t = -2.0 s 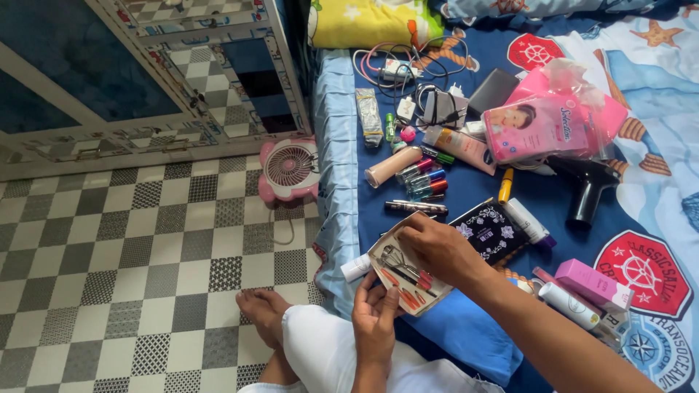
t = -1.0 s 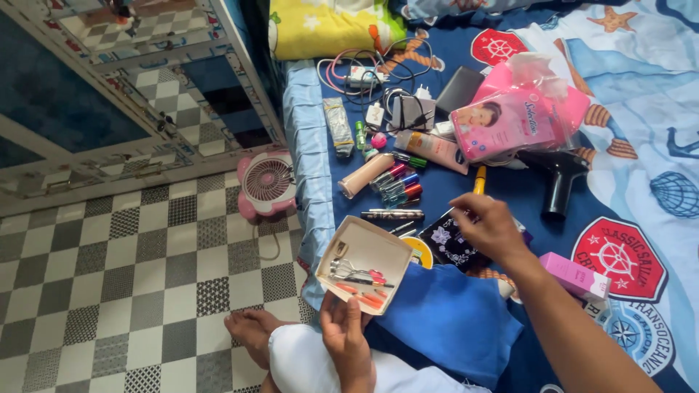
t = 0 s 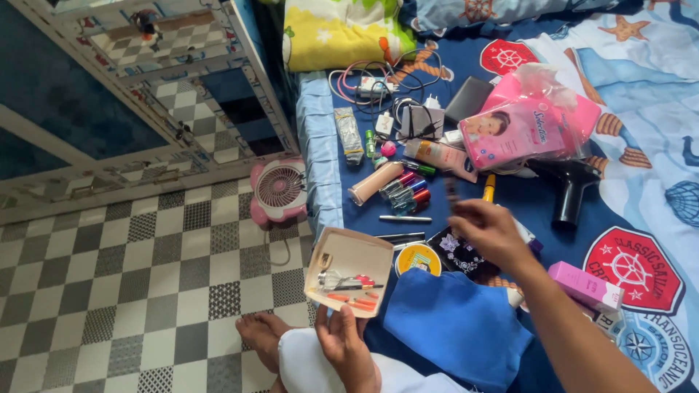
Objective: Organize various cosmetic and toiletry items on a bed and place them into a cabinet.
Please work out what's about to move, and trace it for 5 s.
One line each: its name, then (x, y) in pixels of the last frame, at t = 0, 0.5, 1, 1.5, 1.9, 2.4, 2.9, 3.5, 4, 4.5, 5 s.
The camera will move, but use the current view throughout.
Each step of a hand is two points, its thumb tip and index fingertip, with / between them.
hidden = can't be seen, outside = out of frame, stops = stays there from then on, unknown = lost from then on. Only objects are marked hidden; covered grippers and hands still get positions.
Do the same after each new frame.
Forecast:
beige square tray: (348, 272) (374, 281) (374, 282) (379, 286) (381, 287) (378, 285) (378, 285) (376, 283) (331, 283) (338, 281) (347, 278)
black patterned makeup pen: (453, 202) (397, 248) (378, 263) (372, 276) (372, 282) (368, 282) (373, 280) (370, 279) (328, 280) (334, 276) (342, 275)
slim silver makeup pencil: (405, 219) (405, 219) (405, 219) (405, 219) (405, 219) (405, 219) (405, 219) (405, 219) (395, 226) (398, 219) (337, 291)
metal eyelash curler with pink grips: (342, 281) (364, 285) (369, 285) (374, 289) (376, 291) (373, 293) (385, 265) (385, 263) (334, 261) (342, 257) (351, 256)
left hand: (343, 309)/(325, 301) (358, 313)/(345, 297) (362, 314)/(345, 298) (363, 314)/(352, 295) (362, 314)/(352, 297) (359, 314)/(350, 297) (359, 314)/(349, 299) (355, 314)/(342, 300) (327, 322)/(309, 315) (329, 321)/(314, 308) (336, 319)/(320, 305)
right hand: (452, 223)/(451, 213) (409, 265)/(401, 244) (398, 278)/(393, 260) (395, 283)/(392, 273) (401, 284)/(396, 272) (396, 303)/(397, 296) (404, 275)/(413, 276) (421, 253)/(427, 245) (416, 228)/(413, 224) (417, 235)/(419, 232) (367, 297)/(367, 294)

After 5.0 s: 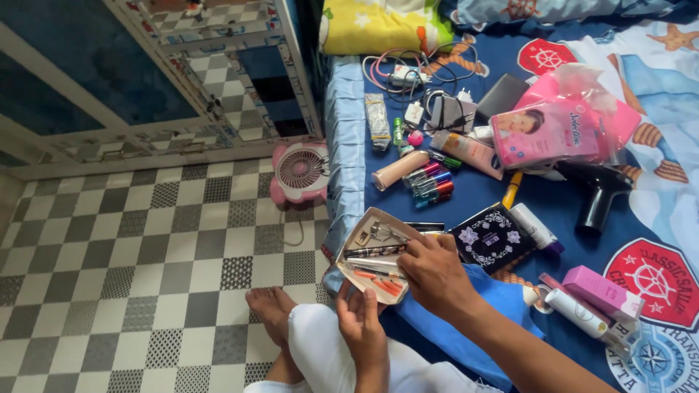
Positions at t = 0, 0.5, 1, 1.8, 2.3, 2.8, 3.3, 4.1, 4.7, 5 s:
beige square tray: (380, 255) (382, 255) (355, 252) (367, 254) (376, 253) (382, 256) (395, 262) (400, 266) (345, 265) (347, 265)
black patterned makeup pen: (377, 251) (378, 252) (350, 249) (362, 249) (366, 249) (370, 251) (380, 254) (395, 258) (344, 256) (345, 256)
slim silver makeup pencil: (376, 263) (376, 262) (353, 260) (363, 261) hidden hidden hidden hidden hidden hidden
black mascara tube: (421, 226) (421, 226) (421, 226) (415, 210) (368, 255) (371, 260) (382, 263) (395, 267) (348, 265) (350, 265)
metal eyelash curler with pink grips: (387, 235) (389, 235) (358, 230) (371, 231) (382, 230) (385, 235) (393, 239) (406, 246) (346, 244) (348, 245)
left hand: (368, 292)/(351, 278) (369, 291)/(354, 277) (351, 294)/(333, 284) (357, 291)/(339, 281) (365, 289)/(351, 276) (368, 291)/(354, 277) (380, 289)/(368, 275) (379, 292)/(366, 279) (343, 303)/(325, 296) (344, 302)/(326, 295)
right hand: (403, 273)/(404, 270) (397, 279)/(399, 274) (451, 215)/(447, 208) (420, 229)/(416, 209) (389, 264)/(386, 255) (383, 269)/(384, 259) (390, 272)/(390, 264) (423, 266)/(424, 255) (493, 202)/(514, 192) (500, 205)/(503, 203)

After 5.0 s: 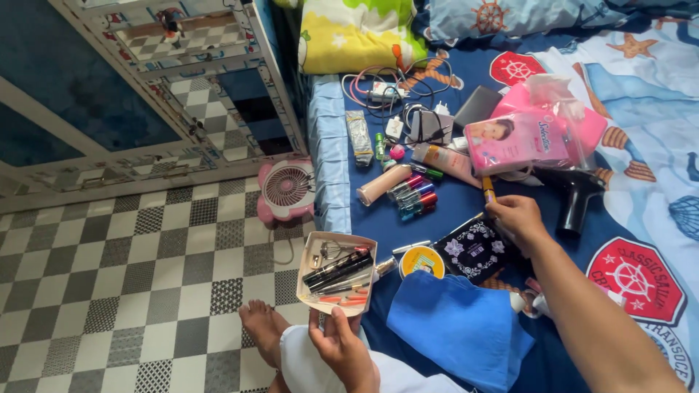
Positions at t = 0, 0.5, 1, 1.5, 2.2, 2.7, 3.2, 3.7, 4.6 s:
beige square tray: (337, 273) (343, 272) (360, 264) (363, 267) (365, 261) (364, 261) (369, 269) (371, 272) (376, 270)
black patterned makeup pen: (335, 264) (340, 263) (355, 256) (359, 260) (356, 256) (358, 257) (365, 262) (367, 264) (372, 260)
black mascara tube: (340, 273) (345, 272) (360, 265) (361, 269) (356, 266) (358, 266) (367, 272) (369, 274) (376, 271)
short silver cosmetic tube: (412, 248) (412, 248) (412, 235) (412, 223) (348, 277) (356, 276) (373, 281) (376, 283) (383, 282)
yellow mascara tube: (489, 194) (470, 225) (457, 217) (443, 201) (443, 201) (443, 201) (465, 192) (471, 197) (373, 247)
metal eyelash curler with pink grips: (337, 252) (343, 250) (363, 241) (368, 243) (369, 239) (368, 241) (373, 249) (374, 250) hidden
left hand: (335, 310)/(317, 304) (338, 309)/(319, 301) (346, 304)/(330, 291) (347, 302)/(332, 290) (354, 295)/(338, 283) (353, 298)/(337, 285) (353, 305)/(338, 291) (355, 308)/(340, 296) (359, 299)/(345, 288)
right hand: (488, 206)/(492, 204) (475, 235)/(475, 219) (407, 243)/(402, 238) (417, 230)/(416, 220) (367, 281)/(372, 277) (374, 270)/(377, 265) (479, 199)/(483, 188) (480, 208)/(485, 202) (394, 255)/(384, 237)

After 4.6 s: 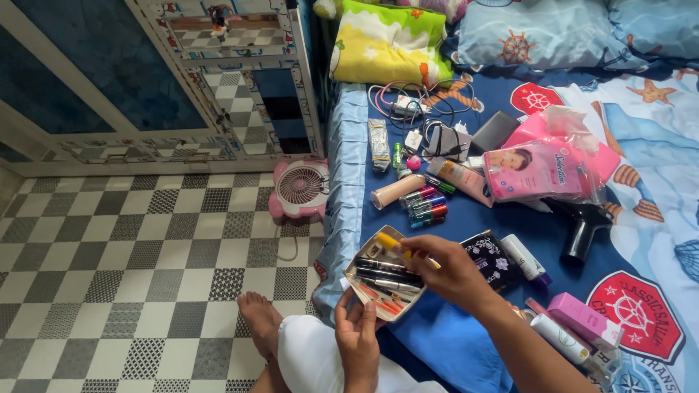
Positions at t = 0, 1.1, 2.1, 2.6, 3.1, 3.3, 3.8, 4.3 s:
beige square tray: (388, 274) (392, 276) (387, 274) (390, 277) (404, 280) (440, 266) (473, 261) (470, 258)
black mascara tube: (388, 275) (392, 277) (380, 277) (385, 279) (398, 279) (434, 264) (469, 261) (466, 258)
short silver cosmetic tube: (396, 286) (400, 290) (388, 289) (395, 291) (405, 293) (437, 280) hidden hidden
yellow mascara tube: (405, 250) (392, 259) (381, 274) (390, 265) (413, 266) (455, 255) (489, 251) (484, 247)
left hand: (369, 300)/(355, 288) (372, 304)/(359, 288) (369, 306)/(356, 291) (370, 306)/(357, 290) (379, 306)/(369, 289) (413, 287)/(402, 270) (460, 281)/(440, 258) (469, 284)/(441, 262)
right hand: (410, 261)/(402, 242) (432, 266)/(437, 246) (401, 284)/(408, 272) (408, 268)/(411, 260) (425, 273)/(437, 238) (458, 267)/(460, 248) (490, 265)/(496, 248) (489, 265)/(496, 248)

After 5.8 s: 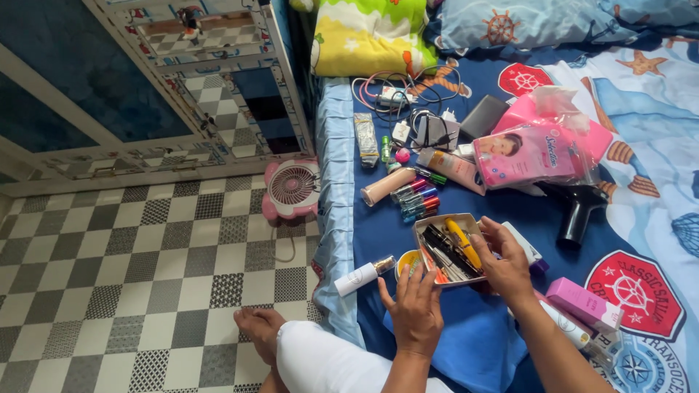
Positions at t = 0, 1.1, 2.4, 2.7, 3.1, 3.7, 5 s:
left hand: (438, 291)/(435, 270) (432, 286)/(437, 264) (424, 243)/(414, 220) (423, 243)/(418, 244) (422, 247)/(419, 257) (439, 277)/(428, 256) (441, 292)/(431, 269)
right hand: (474, 238)/(484, 219) (481, 244)/(484, 229) (477, 222)/(479, 214) (481, 222)/(478, 218) (473, 226)/(476, 218) (484, 269)/(487, 254) (443, 275)/(440, 248)

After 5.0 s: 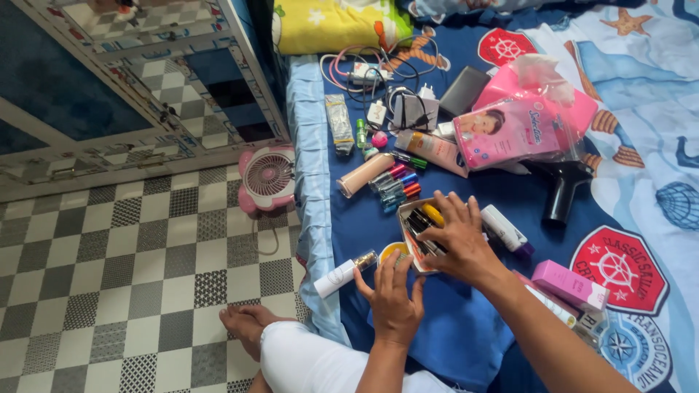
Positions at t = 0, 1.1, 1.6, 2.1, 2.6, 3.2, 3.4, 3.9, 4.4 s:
beige square tray: (433, 234) (436, 231) (442, 241) (468, 205) (315, 174) (291, 131) (272, 137) (224, 110) outside
black mascara tube: (425, 230) (434, 232) (439, 241) (463, 205) (315, 175) (291, 131) (272, 137) (226, 111) outside
short silver cosmetic tube: hidden hidden hidden hidden (312, 185) (283, 143) (261, 146) (208, 118) hidden
yellow mascara tube: (436, 216) (446, 224) (449, 231) (483, 198) (329, 162) (308, 123) (297, 125) (260, 106) outside
left hand: (423, 279)/(410, 256) (398, 265)/(382, 246) (406, 273)/(385, 258) (451, 228)/(419, 199) (305, 205)/(282, 184) (267, 161)/(255, 135) (253, 154)/(241, 124) (191, 130)/(200, 85) outside
right hand: (424, 261)/(420, 234) (471, 247)/(468, 236) (485, 255)/(479, 249) (533, 230)/(521, 216) (450, 244)/(460, 214) (448, 247)/(461, 217) (462, 304)/(482, 270) (422, 318)/(456, 306) outside/(469, 18)

